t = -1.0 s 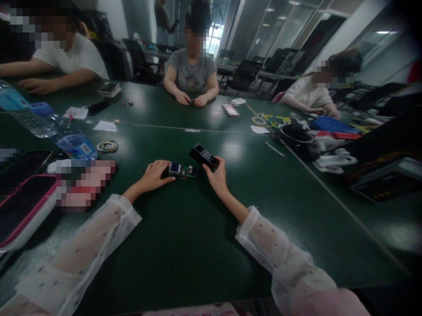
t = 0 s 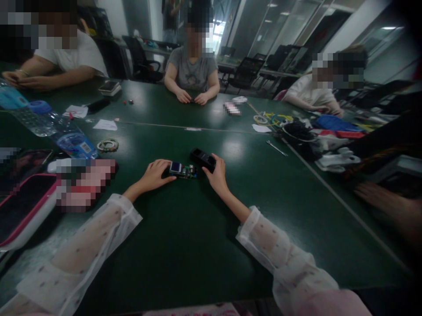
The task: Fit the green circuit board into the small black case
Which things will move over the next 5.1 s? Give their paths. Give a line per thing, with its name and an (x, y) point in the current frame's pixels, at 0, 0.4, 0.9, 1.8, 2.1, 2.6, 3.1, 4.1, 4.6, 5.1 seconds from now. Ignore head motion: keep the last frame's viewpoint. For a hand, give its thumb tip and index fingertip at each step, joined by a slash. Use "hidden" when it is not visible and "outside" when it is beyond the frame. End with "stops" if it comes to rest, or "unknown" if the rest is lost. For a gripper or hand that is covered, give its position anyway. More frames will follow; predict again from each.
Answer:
small black case: (203, 160) (204, 160) (197, 156) (180, 173) (180, 177) (181, 185) (184, 207) (182, 215) (182, 216) (190, 214)
right hand: (205, 167)/(211, 154) (205, 167)/(211, 156) (201, 167)/(209, 154) (189, 185)/(190, 167) (187, 190)/(189, 171) (189, 195)/(191, 179) (192, 216)/(196, 197) (188, 226)/(191, 205) (188, 228)/(193, 206) (191, 228)/(198, 202)

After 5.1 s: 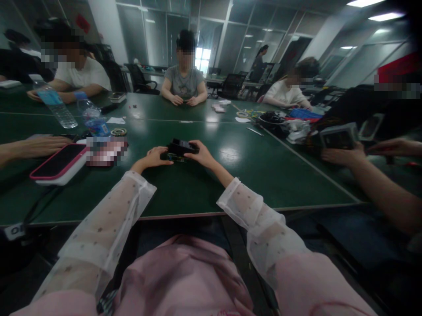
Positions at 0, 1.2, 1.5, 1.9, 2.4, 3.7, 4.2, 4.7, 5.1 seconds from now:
small black case: (183, 147) (201, 145) (201, 144) (202, 143) (184, 142) (179, 154) (180, 153) (183, 147) (200, 136)
right hand: (185, 155)/(188, 143) (216, 136)/(230, 131) (202, 144)/(211, 138) (203, 148)/(210, 140) (187, 150)/(193, 139) (185, 161)/(186, 149) (185, 160)/(187, 148) (186, 154)/(190, 143) (200, 143)/(207, 135)

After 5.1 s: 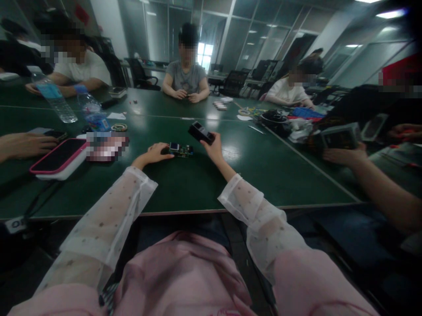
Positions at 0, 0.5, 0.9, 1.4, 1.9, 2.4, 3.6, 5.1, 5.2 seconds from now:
left hand: (173, 156)/(170, 148) (173, 156)/(170, 148) (173, 158)/(170, 148) (167, 150)/(168, 143) (168, 151)/(169, 148) (173, 150)/(171, 147) (170, 149)/(171, 146) stops

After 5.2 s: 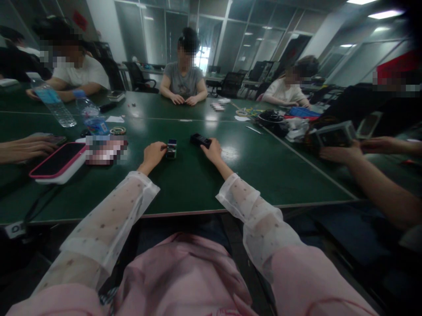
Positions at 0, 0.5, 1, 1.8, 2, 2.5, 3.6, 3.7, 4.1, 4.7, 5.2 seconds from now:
small black case: (200, 140) (200, 141) (201, 141) (201, 141) (201, 141) (200, 140) (201, 142) (201, 142) (199, 141) (200, 141) (184, 141)
left hand: (166, 148)/(167, 148) (172, 150)/(169, 150) (167, 149)/(168, 148) (170, 150)/(169, 150) (169, 151)/(169, 150) (175, 153)/(172, 152) (178, 157)/(173, 149) (179, 157)/(173, 148) (175, 160)/(174, 149) (171, 159)/(171, 153) (170, 159)/(170, 152)
right hand: (202, 146)/(208, 140) (203, 146)/(208, 140) (202, 146)/(208, 140) (202, 146)/(209, 140) (203, 146)/(208, 140) (200, 139)/(204, 133) (188, 156)/(183, 142) (189, 156)/(184, 141) (195, 147)/(192, 136) (201, 147)/(207, 139) (187, 147)/(191, 135)

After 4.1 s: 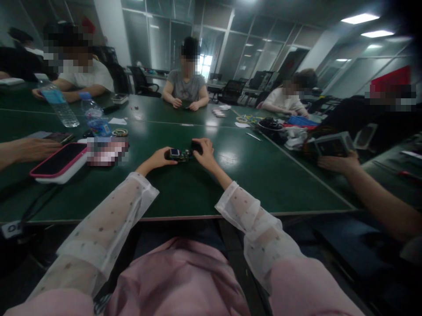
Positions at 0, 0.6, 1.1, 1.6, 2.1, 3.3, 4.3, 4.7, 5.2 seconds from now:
small black case: (200, 146) (201, 146) (185, 145) (181, 150) (177, 155) (177, 156) (188, 141) (201, 143) (200, 146)
right hand: (196, 151)/(193, 140) (202, 151)/(208, 144) (189, 151)/(192, 140) (185, 156)/(187, 143) (185, 163)/(184, 150) (182, 162)/(184, 151) (191, 148)/(196, 140) (201, 149)/(208, 142) (201, 146)/(210, 142)

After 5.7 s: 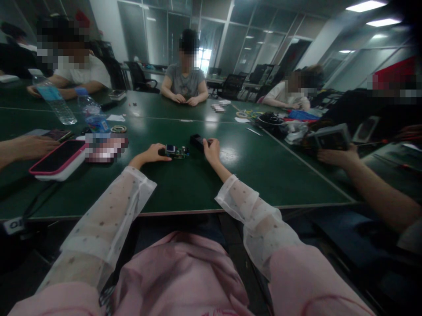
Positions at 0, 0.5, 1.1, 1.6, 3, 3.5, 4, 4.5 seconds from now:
small black case: (200, 142) (200, 142) (193, 134) (181, 144) (175, 149) (177, 151) (188, 135) (199, 140)
right hand: (205, 139)/(208, 139) (199, 148)/(207, 140) (195, 141)/(202, 134) (184, 151)/(187, 140) (181, 158)/(181, 144) (183, 159)/(184, 146) (189, 145)/(196, 134) (201, 147)/(206, 138)

